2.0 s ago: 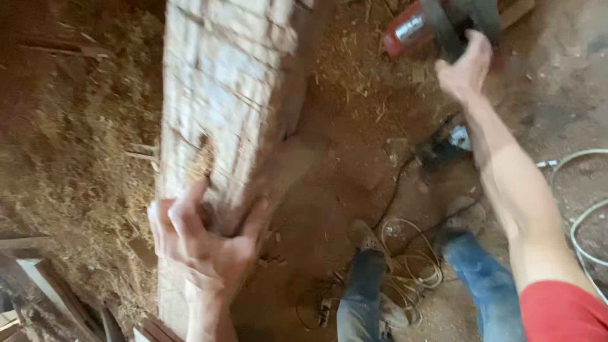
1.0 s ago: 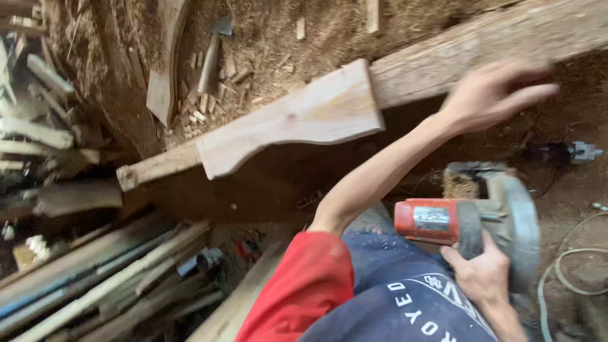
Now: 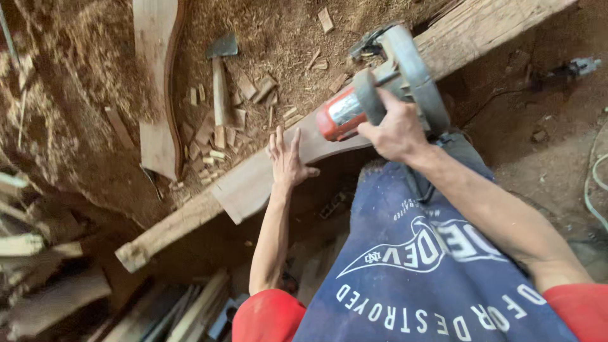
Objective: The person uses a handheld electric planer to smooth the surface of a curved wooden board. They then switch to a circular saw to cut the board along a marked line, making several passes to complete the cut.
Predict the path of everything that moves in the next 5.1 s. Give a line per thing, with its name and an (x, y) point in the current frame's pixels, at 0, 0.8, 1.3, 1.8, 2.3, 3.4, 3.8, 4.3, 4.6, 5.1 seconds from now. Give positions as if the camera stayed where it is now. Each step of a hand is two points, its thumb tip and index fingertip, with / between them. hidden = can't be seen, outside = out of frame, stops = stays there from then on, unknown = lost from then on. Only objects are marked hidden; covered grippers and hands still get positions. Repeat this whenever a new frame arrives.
red and grey circular saw: (385, 93) (384, 102) (397, 96) (396, 100) (396, 102) (396, 96) (405, 88) (405, 91) (398, 89) (405, 100)
left hand: (315, 169)/(296, 131) (365, 124)/(364, 116) (373, 125)/(374, 127) (364, 125)/(369, 137) (369, 124)/(373, 129) (367, 113)/(370, 122) (368, 112)/(370, 119) (371, 112)/(372, 121) (371, 115)/(371, 111) (415, 113)/(419, 123)
right hand: (363, 124)/(370, 96) (440, 139)/(427, 146) (431, 149)/(417, 162) (436, 154)/(424, 169) (428, 159)/(455, 136) (424, 149)/(456, 117) (438, 156)/(455, 138) (447, 147)/(441, 146) (438, 144)/(452, 137) (478, 143)/(459, 165)

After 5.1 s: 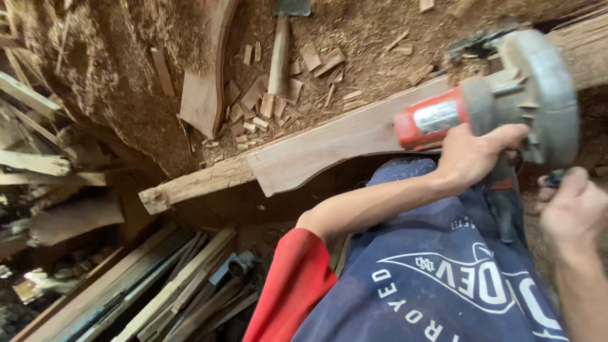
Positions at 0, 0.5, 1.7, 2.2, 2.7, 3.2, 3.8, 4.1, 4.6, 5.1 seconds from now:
red and grey circular saw: (499, 105) (504, 97) (502, 189) (495, 177) (493, 174) (496, 173) (498, 164) (498, 158) (495, 153) (495, 146)
pale curved wooden board: (347, 136) (347, 136) (404, 103) (406, 99) (402, 100) (400, 102) (399, 100) (378, 109) (372, 112) (358, 122)
left hand: (518, 127)/(516, 137) (541, 122)/(527, 132) (421, 134)/(387, 80) (414, 132)/(384, 77) (410, 132)/(385, 83) (412, 133)/(386, 85) stops
right hand: (577, 169)/(542, 187) (512, 168)/(538, 162) (444, 218)/(455, 201) (434, 210)/(445, 182) (431, 206)/(442, 179) (432, 205)/(444, 180) (435, 195)/(445, 173) (434, 192)/(444, 170) (433, 188)/(442, 163) (430, 181)/(440, 157)

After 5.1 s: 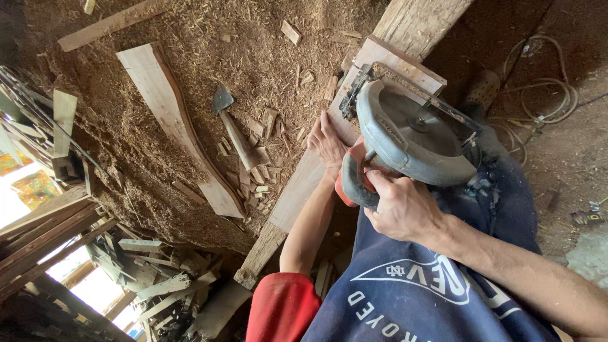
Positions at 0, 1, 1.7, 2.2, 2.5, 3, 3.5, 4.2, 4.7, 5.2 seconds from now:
red and grey circular saw: (406, 136) (389, 127) (377, 120) (366, 113) (355, 106) (391, 136) (560, 174) (437, 102) (393, 79) (393, 75)
pale curved wooden board: (315, 152) (306, 168) (297, 177) (294, 182) (292, 192) (293, 189) (319, 161) (319, 168) stops
left hand: (365, 133)/(321, 112) (358, 130)/(326, 114) (355, 135)/(327, 114) (353, 139)/(340, 117) (355, 132)/(334, 113) (354, 101)/(322, 84) (386, 27)/(367, 23) (308, 94)/(303, 84) (381, 118)/(379, 96) (365, 115)/(356, 93)
right hand: (366, 197)/(365, 170) (351, 189)/(348, 166) (343, 183)/(339, 163) (333, 176)/(330, 156) (322, 167)/(320, 148) (388, 195)/(382, 155) (528, 208)/(543, 194) (410, 159)/(419, 119) (381, 150)/(377, 107) (457, 120)/(450, 145)

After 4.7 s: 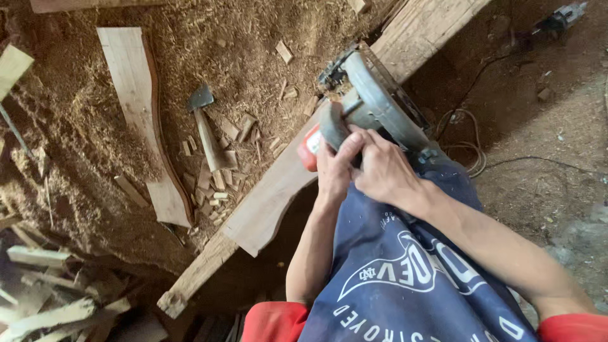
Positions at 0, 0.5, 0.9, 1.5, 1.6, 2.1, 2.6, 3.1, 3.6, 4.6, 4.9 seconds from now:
red and grey circular saw: (366, 109) (364, 110) (370, 107) (371, 112) (370, 112) (371, 111) (373, 113) (363, 110) (377, 110) (415, 176) (412, 171)
pale curved wooden board: (283, 185) (283, 185) (283, 185) (283, 185) (283, 185) (283, 185) (283, 185) (283, 185) (283, 185) (319, 152) (330, 134)
left hand: (352, 137)/(352, 123) (341, 133)/(336, 116) (343, 129)/(342, 124) (344, 134)/(342, 124) (344, 134)/(340, 122) (344, 136)/(343, 127) (346, 137)/(343, 127) (351, 130)/(346, 121) (391, 125)/(367, 118) (339, 142)/(304, 120) (348, 149)/(303, 119)
right hand: (349, 162)/(353, 127) (404, 155)/(397, 174) (400, 157)/(408, 167) (405, 154)/(404, 167) (403, 157)/(406, 165) (411, 152)/(406, 160) (414, 153)/(412, 161) (407, 153)/(421, 146) (456, 135)/(447, 150) (381, 214)/(392, 203) (371, 207)/(378, 201)

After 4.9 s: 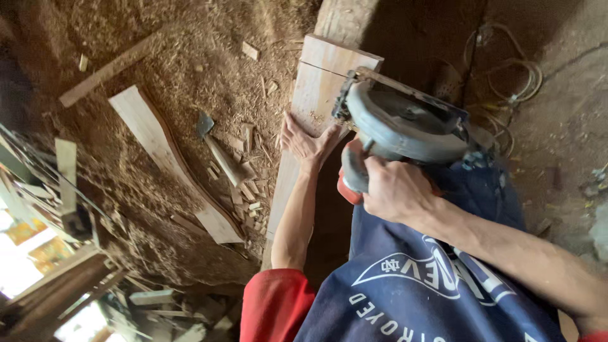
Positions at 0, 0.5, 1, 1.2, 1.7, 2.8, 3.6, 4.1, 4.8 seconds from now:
red and grey circular saw: (399, 128) (394, 122) (380, 121) (373, 118) (344, 110) (397, 73) (456, 78) (440, 108) (369, 133)
pale curved wooden board: (306, 119) (310, 117) (301, 131) (296, 137) (279, 159) (270, 168) (267, 145) (261, 139) (278, 155)
small rectangular wood offcut: hidden hidden hidden hidden hidden (318, 24) (242, 62) stops
left hand: (337, 124)/(282, 111) (335, 124)/(286, 111) (334, 126)/(288, 114) (332, 125)/(286, 114) (318, 122)/(285, 112) (325, 56)/(290, 49) (294, 152)/(281, 132) (264, 135)/(265, 143) (322, 124)/(281, 113)
right hand: (366, 183)/(373, 174) (351, 182)/(364, 172) (350, 180)/(354, 170) (343, 179)/(348, 169) (317, 171)/(322, 159) (389, 129)/(392, 96) (451, 104)/(460, 84) (430, 138)/(438, 113) (352, 184)/(361, 165)

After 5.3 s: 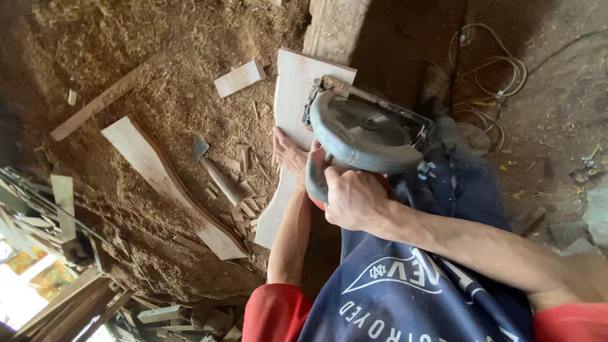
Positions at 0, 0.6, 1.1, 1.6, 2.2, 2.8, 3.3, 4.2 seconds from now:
red and grey circular saw: (361, 135) (351, 128) (339, 125) (326, 121) (320, 116) (316, 113) (312, 108) (303, 107)
pale curved wooden board: (293, 138) (288, 131) (281, 140) (273, 166) (257, 199) (236, 199) (236, 201) (232, 209)
left hand: (321, 139)/(273, 128) (318, 137)/(275, 128) (314, 137)/(278, 129) (310, 134)/(278, 129) (308, 136)/(283, 128) (292, 134)/(274, 127) (295, 131)/(277, 124) (302, 129)/(282, 123)
right hand: (329, 200)/(335, 180) (321, 189)/(326, 177) (314, 184)/(318, 173) (305, 180)/(307, 170) (295, 180)/(300, 166) (292, 176)/(295, 163) (290, 174)/(291, 160) (284, 174)/(285, 158)

